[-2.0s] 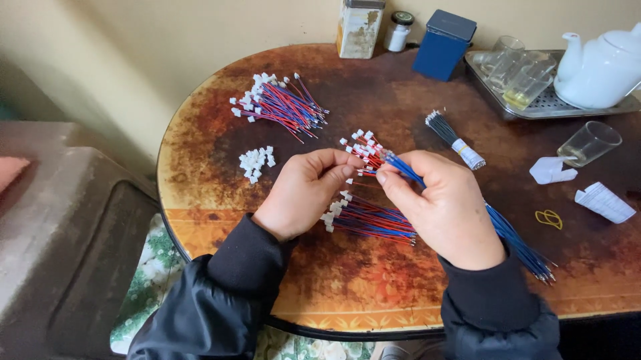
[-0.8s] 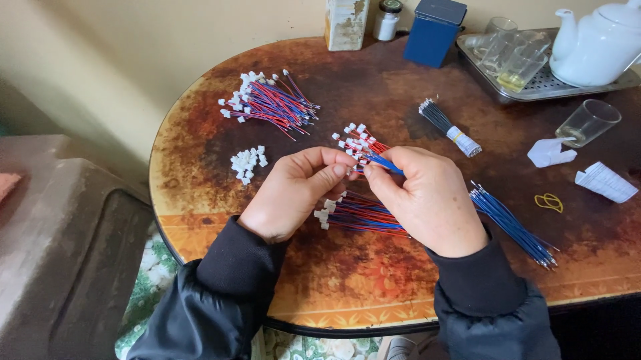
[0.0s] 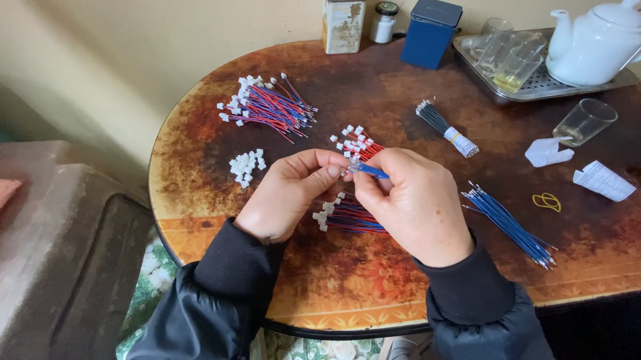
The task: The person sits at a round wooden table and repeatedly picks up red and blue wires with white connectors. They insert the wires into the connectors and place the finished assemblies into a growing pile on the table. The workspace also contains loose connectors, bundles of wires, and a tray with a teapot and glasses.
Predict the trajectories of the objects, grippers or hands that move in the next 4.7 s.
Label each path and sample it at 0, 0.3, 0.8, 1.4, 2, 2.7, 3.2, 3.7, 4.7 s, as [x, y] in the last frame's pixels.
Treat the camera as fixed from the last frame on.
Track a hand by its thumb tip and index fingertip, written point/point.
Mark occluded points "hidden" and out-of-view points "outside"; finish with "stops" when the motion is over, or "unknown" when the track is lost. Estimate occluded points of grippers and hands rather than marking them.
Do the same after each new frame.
bunch of blue wires: [372, 171] [372, 169] [367, 170] [470, 104] [399, 150] [380, 171] [387, 165] [386, 167] [370, 170]
red wire with white connector: hidden hidden hidden [378, 186] [379, 183] [351, 176] [355, 173] [356, 179] [350, 178]
left hand: [339, 168]/[348, 167] [340, 169]/[349, 169] [342, 169]/[350, 174] [342, 180]/[341, 171] [342, 185]/[344, 182] [349, 176]/[347, 180] [339, 171]/[352, 167] [340, 175]/[346, 170] [341, 178]/[349, 172]
right hand: [367, 175]/[366, 169] [361, 176]/[367, 183] [357, 172]/[372, 188] [471, 114]/[453, 124] [399, 155]/[404, 175] [360, 178]/[364, 179] [368, 170]/[379, 185] [368, 169]/[370, 171] [363, 177]/[361, 175]

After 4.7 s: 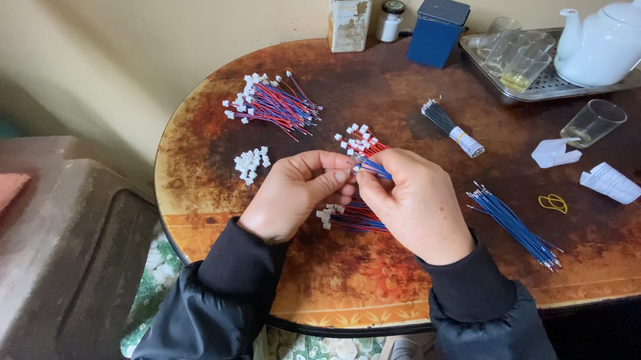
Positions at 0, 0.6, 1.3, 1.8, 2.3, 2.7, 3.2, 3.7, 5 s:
bunch of blue wires: [375, 167] [523, 96] [401, 141] [363, 169] [388, 163] [388, 165] [381, 170] [381, 170] [427, 133]
red wire with white connector: hidden [365, 166] [361, 166] [352, 173] [357, 175] [354, 173] [354, 176] [353, 177] [373, 199]
left hand: [346, 174]/[354, 169] [333, 177]/[336, 169] [322, 164]/[327, 160] [349, 172]/[350, 178] [343, 174]/[349, 175] [342, 175]/[348, 169] [343, 177]/[353, 174] [341, 177]/[353, 174] [334, 186]/[342, 183]
right hand: [368, 174]/[366, 172] [521, 102]/[487, 110] [402, 152]/[401, 161] [365, 177]/[364, 184] [372, 174]/[372, 170] [370, 169]/[376, 168] [370, 176]/[373, 173] [370, 176]/[375, 185] [412, 138]/[396, 145]

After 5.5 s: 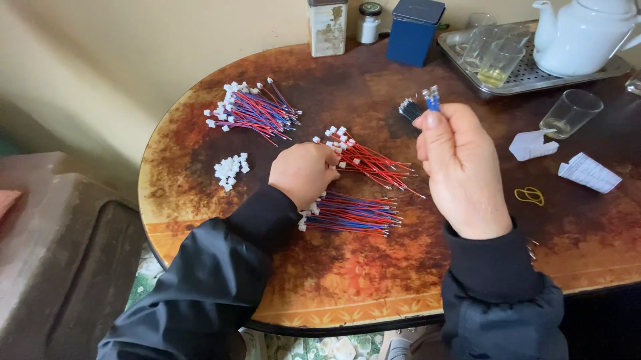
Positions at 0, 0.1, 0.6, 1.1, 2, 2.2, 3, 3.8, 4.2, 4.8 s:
bunch of blue wires: [433, 102] [424, 107] [385, 127] [354, 156] [363, 162] [358, 162] [357, 165] [380, 127] [443, 97] [406, 115]
red wire with white connector: [369, 171] [367, 171] [357, 170] [339, 166] [332, 168] [332, 170] [330, 177] [347, 191] hidden hidden
left hand: [336, 174]/[334, 166] [336, 173]/[330, 170] [320, 170]/[325, 172] [316, 169]/[327, 168] [315, 171]/[320, 158] [315, 174]/[319, 167] [316, 175]/[322, 168] [311, 178]/[316, 175] [311, 145]/[320, 131] [310, 142]/[312, 144]
right hand: [431, 116]/[419, 127] [423, 121]/[413, 131] [389, 138]/[379, 146] [355, 165]/[353, 173] [346, 167]/[349, 170] [340, 164]/[343, 166] [345, 174]/[348, 177] [368, 139]/[359, 142] [436, 111]/[426, 122] [406, 131]/[396, 136]

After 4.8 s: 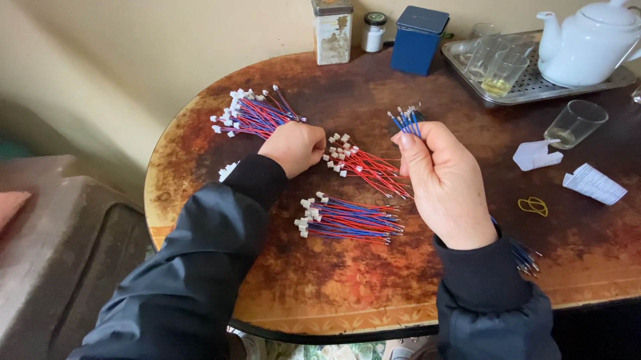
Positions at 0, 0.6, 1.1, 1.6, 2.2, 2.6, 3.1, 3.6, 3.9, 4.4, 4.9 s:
bunch of blue wires: [409, 125] [380, 142] [351, 170] [360, 178] [347, 176] [344, 178] [343, 177] [343, 171] [426, 122] [372, 147] [339, 178]
red wire with white connector: [359, 154] [344, 142] [325, 172] [328, 186] [328, 188] [320, 183] [322, 181] [330, 187] hidden hidden hidden
red wire with white connector: hidden hidden hidden hidden hidden hidden hidden hidden hidden [348, 173] [334, 181]
left hand: [313, 148]/[315, 151] [301, 144]/[305, 144] [305, 174]/[315, 172] [320, 183]/[323, 190] [312, 180]/[320, 173] [305, 180]/[312, 167] [306, 182]/[314, 171] [314, 183]/[318, 175] [308, 181]/[317, 175] [312, 170]/[312, 166] [328, 175]/[331, 175]
right hand: [408, 140]/[398, 145] [381, 153]/[382, 167] [351, 178]/[348, 176] [339, 188]/[338, 176] [334, 181]/[335, 176] [331, 180]/[330, 176] [339, 182]/[339, 177] [334, 174]/[354, 198] [411, 134]/[397, 137] [377, 152]/[376, 166] [341, 182]/[337, 183]

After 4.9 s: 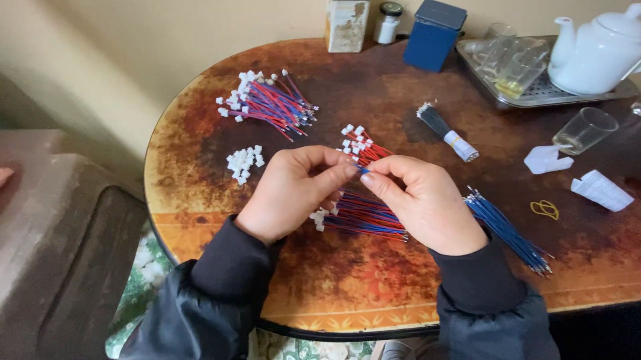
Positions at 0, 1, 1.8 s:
bunch of blue wires: [365, 172] [391, 168] [387, 164]

